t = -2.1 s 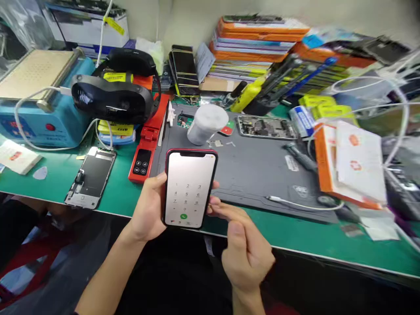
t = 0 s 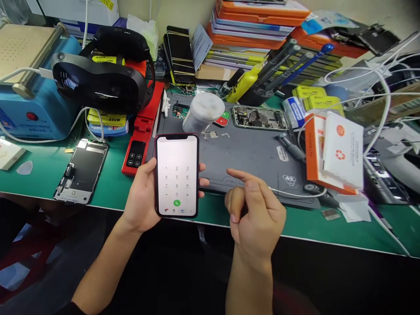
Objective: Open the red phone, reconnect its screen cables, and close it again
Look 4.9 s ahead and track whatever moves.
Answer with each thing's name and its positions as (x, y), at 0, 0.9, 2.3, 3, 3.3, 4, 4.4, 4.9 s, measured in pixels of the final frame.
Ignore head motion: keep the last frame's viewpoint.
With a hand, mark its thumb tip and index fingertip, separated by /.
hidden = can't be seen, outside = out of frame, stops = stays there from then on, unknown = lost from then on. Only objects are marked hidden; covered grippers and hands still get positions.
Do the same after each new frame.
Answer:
red smartphone: (177, 176) (174, 173) (201, 172) (195, 164) (196, 161) (193, 160) (192, 159) (190, 161)
left hand: (159, 153)/(194, 147) (156, 151)/(178, 148) (175, 186)/(183, 135) (176, 180)/(180, 155) (181, 176)/(183, 149) (179, 175)/(182, 145) (177, 176)/(184, 136) (173, 171)/(183, 140)
right hand: (247, 177)/(227, 170) (204, 186)/(193, 166) (217, 197)/(200, 155) (211, 177)/(240, 143) (230, 180)/(230, 164) (231, 182)/(219, 163) (228, 181)/(223, 161) (228, 181)/(217, 166)

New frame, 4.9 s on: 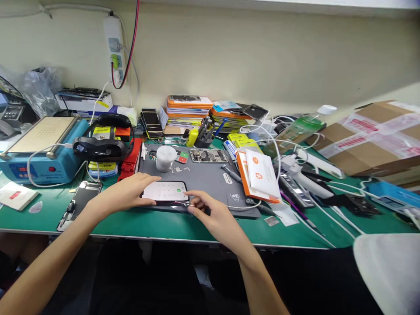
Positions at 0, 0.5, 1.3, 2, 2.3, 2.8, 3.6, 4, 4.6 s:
clear plastic film: hidden hidden hidden (168, 203) (164, 217) (175, 201) (190, 180) (189, 180) (189, 177)
left hand: (154, 201)/(160, 178) (154, 198)/(161, 173) (154, 199)/(162, 174) (156, 197)/(163, 174) (155, 202)/(161, 181) (155, 196)/(162, 177) (156, 167)/(157, 161) (157, 162)/(157, 158) (153, 158)/(154, 156)
right hand: (189, 204)/(183, 195) (188, 198)/(184, 190) (189, 219)/(186, 194) (191, 202)/(189, 204) (186, 232)/(184, 213) (194, 203)/(191, 179) (197, 175)/(186, 169) (193, 174)/(185, 168) (194, 171)/(187, 165)

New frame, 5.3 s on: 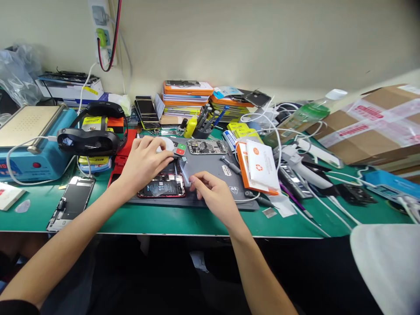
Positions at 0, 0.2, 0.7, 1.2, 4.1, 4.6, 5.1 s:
clear plastic film: (185, 173) (183, 175) (182, 174) (178, 179) hidden hidden hidden
right hand: (190, 176)/(190, 184) (189, 174)/(188, 184) (186, 172)/(184, 186) (184, 178)/(183, 192) outside outside (205, 189)/(196, 179)

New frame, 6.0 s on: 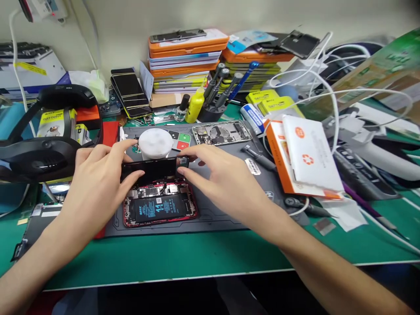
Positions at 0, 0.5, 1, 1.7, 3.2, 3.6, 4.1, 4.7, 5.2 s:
left hand: (139, 170)/(136, 144) (142, 175)/(140, 160) (151, 188)/(144, 176) (154, 194)/(156, 185) (151, 224)/(155, 184) (151, 224)/(154, 183) (151, 225)/(155, 184) (151, 225)/(156, 186) (146, 225)/(155, 182)
right hand: (183, 167)/(178, 157) (190, 170)/(185, 166) (193, 178)/(187, 175) (196, 187)/(189, 185) (197, 218)/(193, 187) (192, 220)/(182, 195) (192, 223)/(179, 202) (194, 216)/(193, 188) (187, 222)/(187, 190)

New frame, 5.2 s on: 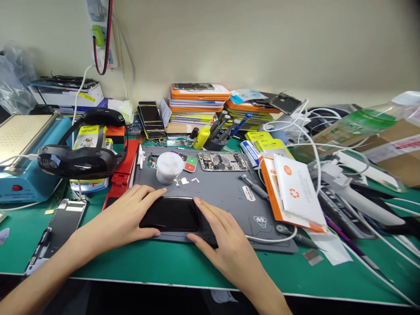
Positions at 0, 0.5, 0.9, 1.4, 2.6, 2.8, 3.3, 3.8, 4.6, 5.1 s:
left hand: (155, 229)/(168, 192) (157, 231)/(167, 193) (155, 232)/(166, 193) (156, 234)/(167, 191) (159, 201)/(161, 190) (158, 190)/(158, 186) (155, 176)/(156, 183) (153, 172)/(154, 179) (129, 238)/(141, 230) (140, 251)/(151, 243)
right hand: (192, 232)/(196, 202) (192, 232)/(195, 202) (192, 231)/(195, 203) (193, 232)/(195, 203) (205, 231)/(216, 198) (205, 232)/(216, 198) (205, 232)/(217, 198) (205, 231)/(214, 198) (199, 230)/(192, 230) (174, 222)/(171, 224)

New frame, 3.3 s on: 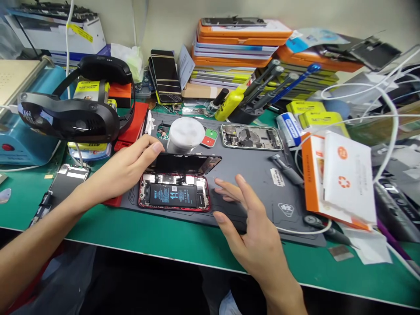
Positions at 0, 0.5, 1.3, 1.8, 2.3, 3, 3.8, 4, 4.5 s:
left hand: (162, 143)/(162, 154) (160, 138)/(160, 149) (127, 211)/(141, 204) (139, 224)/(152, 218) (118, 171)/(124, 147) (139, 171)/(143, 163) (124, 183)/(134, 168) (120, 194)/(132, 187) (130, 196)/(137, 188)
right hand: (215, 212)/(239, 176) (215, 211)/(235, 175) (209, 209)/(200, 208) (180, 198)/(176, 200) (194, 202)/(186, 205) (191, 199)/(183, 200) (185, 197)/(176, 197) (186, 196)/(176, 197) (185, 194)/(174, 193)

